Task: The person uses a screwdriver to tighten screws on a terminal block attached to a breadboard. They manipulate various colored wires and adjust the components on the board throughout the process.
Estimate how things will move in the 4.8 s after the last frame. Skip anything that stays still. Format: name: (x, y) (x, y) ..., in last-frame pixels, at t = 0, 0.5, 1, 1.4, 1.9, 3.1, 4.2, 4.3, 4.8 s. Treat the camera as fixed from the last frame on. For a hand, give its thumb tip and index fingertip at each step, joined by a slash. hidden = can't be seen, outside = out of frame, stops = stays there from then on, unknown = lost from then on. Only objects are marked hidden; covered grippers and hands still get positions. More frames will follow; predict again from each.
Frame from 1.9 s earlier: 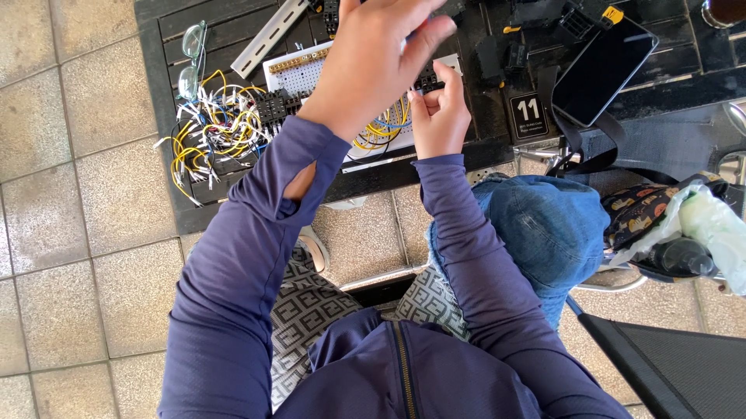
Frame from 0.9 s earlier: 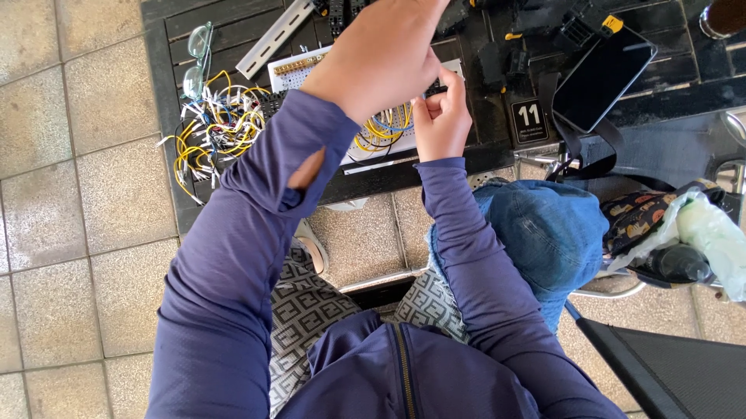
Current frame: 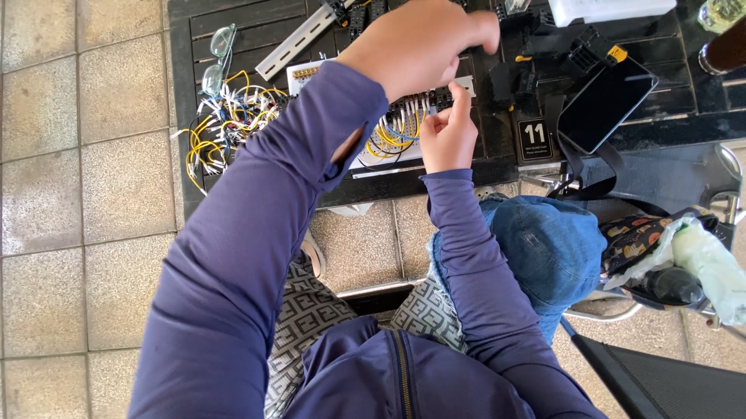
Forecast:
orange and blue screwdriver: hidden outside (165, 82) (156, 75) (167, 81) (232, 89) (227, 90) (227, 91) (239, 93)
short white wire: hidden hidden hidden hidden (286, 139) (388, 117) stops
left hand: (438, 51)/(480, 38) outside (139, 103)/(156, 89) (135, 94)/(155, 84) (144, 100)/(164, 90) (213, 107)/(220, 98) (209, 109)/(215, 100) (209, 109)/(214, 101) (220, 110)/(227, 101)
right hand: (434, 120)/(451, 84) (431, 119)/(451, 85) (323, 160)/(313, 145) (274, 138)/(278, 139) (287, 118)/(294, 121) (399, 122)/(392, 126) stops

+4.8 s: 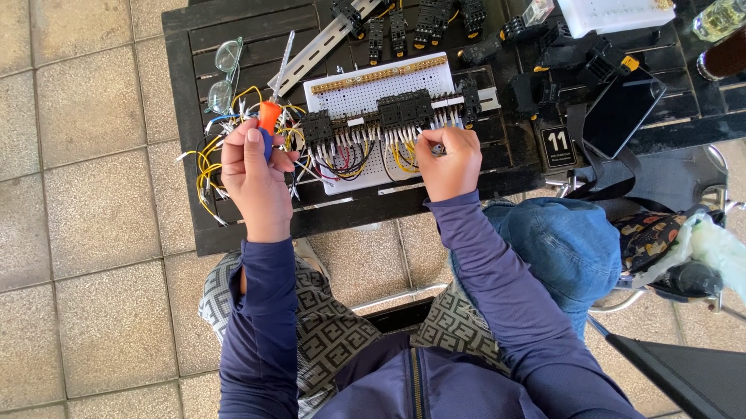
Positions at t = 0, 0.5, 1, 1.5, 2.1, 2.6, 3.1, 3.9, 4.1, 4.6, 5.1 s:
orange and blue screwdriver: (269, 115) (264, 115) (271, 115) (300, 123) (401, 102) (421, 94) (449, 86) (443, 101) (442, 104) (449, 89) (437, 84)
short white wire: (421, 133) (418, 132) (418, 133) (423, 132) (424, 132) (427, 130) (425, 131) (421, 131) (421, 132) (422, 133) (446, 156)
left hand: (250, 135)/(255, 124) (246, 136)/(251, 125) (252, 134)/(257, 125) (294, 142)/(279, 130) (393, 96)/(373, 63) (427, 93)/(419, 51) (473, 85)/(447, 78) (443, 72)/(442, 58) (455, 90)/(456, 13) (447, 86)/(473, 37) (435, 92)/(468, 51)
right hand: (425, 137)/(425, 136) (425, 137)/(424, 141) (424, 138)/(419, 135) (423, 135)/(427, 125) (422, 134)/(429, 128) (425, 133)/(433, 128) (429, 137)/(435, 130) (426, 138)/(431, 132) (428, 138)/(433, 134) (425, 138)/(428, 130) (463, 140)/(476, 128)

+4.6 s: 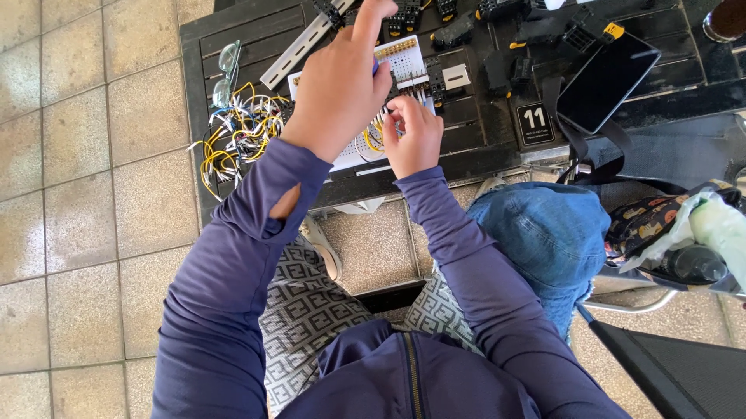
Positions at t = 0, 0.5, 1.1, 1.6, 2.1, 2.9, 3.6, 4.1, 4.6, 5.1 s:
orange and blue screwdriver: (377, 66) (365, 62) (366, 62) (367, 56) (381, 73) (407, 54) (431, 54) hidden hidden hidden
short white wire: (386, 114) (410, 136) (405, 134) (404, 146) (415, 144) (417, 134) (413, 136) (411, 138) hidden hidden
left hand: (377, 63)/(387, 15) (366, 70)/(388, 29) (367, 70)/(388, 9) (373, 67)/(400, 29) (381, 83)/(407, 59) (422, 56)/(422, 29) (425, 62)/(449, 33) (424, 39)/(438, 22) (458, 55)/(437, 43) (426, 58)/(429, 44)
right hand: (391, 119)/(390, 111) (425, 119)/(438, 107) (421, 131)/(438, 131) (432, 157)/(436, 132) (438, 125)/(434, 111) (439, 106)/(438, 113) (440, 111)/(439, 119) (437, 108)/(435, 114) (440, 114)/(438, 118) (438, 108)/(436, 121)

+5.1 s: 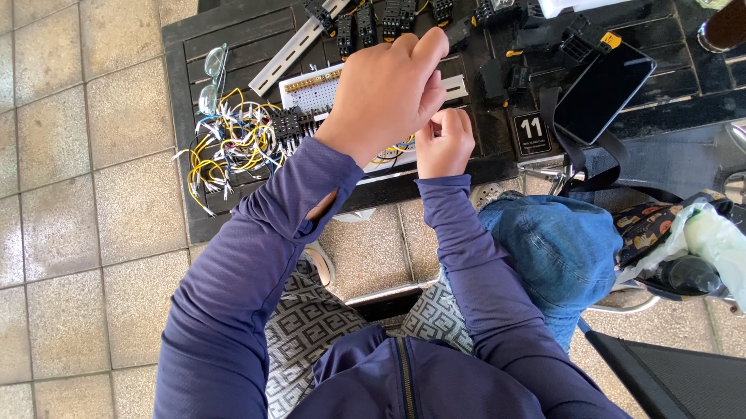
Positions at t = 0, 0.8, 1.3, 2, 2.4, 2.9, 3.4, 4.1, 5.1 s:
left hand: (425, 71)/(429, 58) (462, 68)/(442, 45) (454, 63)/(441, 46) (449, 67)/(439, 51) (432, 67)/(436, 45) (440, 59)/(444, 24) (440, 55)/outside (448, 50)/(462, 7) (444, 39)/(461, 14)
right hand: (435, 118)/(433, 132) (436, 121)/(436, 138) (436, 122)/(437, 135) (432, 119)/(435, 131) (432, 124)/(436, 135) (432, 120)/(436, 134) (432, 115)/(432, 117) (429, 113)/(437, 103) (434, 118)/(451, 88)

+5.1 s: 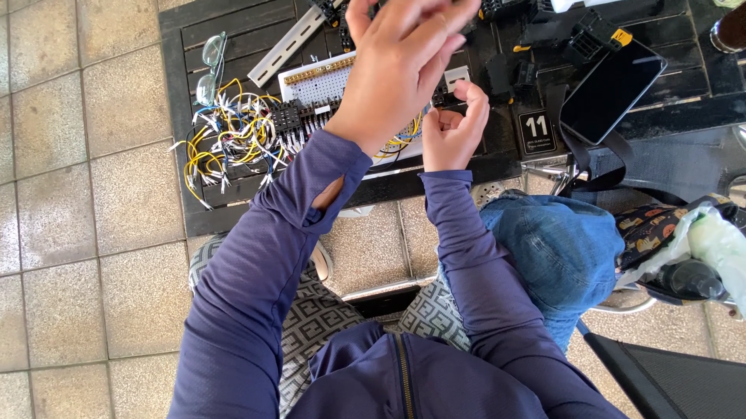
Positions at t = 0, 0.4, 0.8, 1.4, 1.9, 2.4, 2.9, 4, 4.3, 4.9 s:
orange and blue screwdriver: hidden hidden hidden hidden hidden hidden (239, 39) (215, 143) (229, 149) (335, 145)
short white wire: (411, 141) (412, 141) (412, 142) (414, 139) (413, 138) (412, 140) (411, 142) (399, 149) (399, 149) hidden
short white wire: hidden hidden hidden hidden hidden hidden hidden (259, 143) (268, 175) (404, 182)
left hand: (450, 33)/(469, 7) (431, 32)/outside (431, 44)/outside (461, 13)/(440, 21) (428, 53)/(464, 9) (452, 64)/(487, 39) (217, 53)/(210, 39) (219, 149)/(220, 133) (246, 157)/(235, 137) (345, 154)/(326, 123)
right hand: (437, 114)/(455, 83) (436, 114)/(455, 83) (434, 112)/(456, 83) (435, 114)/(456, 85) (436, 113)/(455, 84) (429, 110)/(455, 84) (432, 111)/(457, 79) (277, 150)/(278, 154) (281, 178)/(281, 177) (401, 144)/(405, 141)

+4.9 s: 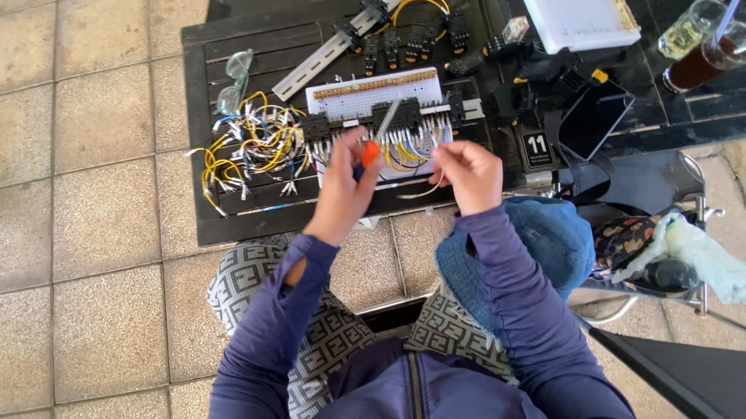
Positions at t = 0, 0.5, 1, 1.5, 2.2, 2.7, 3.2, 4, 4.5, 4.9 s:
orange and blue screwdriver: (369, 152) (386, 67) (386, 72) (388, 77) (392, 79) (395, 80) (415, 82) stops
short white wire: (431, 189) (413, 187) (407, 184) (409, 181) (409, 181) (409, 179) (408, 180) (410, 179) (407, 180) (397, 176)
left hand: (379, 162)/(363, 132) (389, 73)/(383, 39) (396, 72)/(380, 35) (401, 77)/(389, 44) (406, 82)/(398, 49) (409, 83)/(403, 50) (416, 93)/(430, 44) (416, 80)/(433, 48) (429, 82)/(436, 56) (419, 77)/(433, 53)
right hand: (431, 154)/(433, 152) (425, 145)/(427, 157) (420, 142)/(424, 156) (420, 143)/(422, 157) (418, 142)/(421, 155) (417, 138)/(420, 149) (419, 142)/(422, 152) (418, 140)/(422, 152) (420, 147)/(418, 151) (411, 157)/(414, 157)

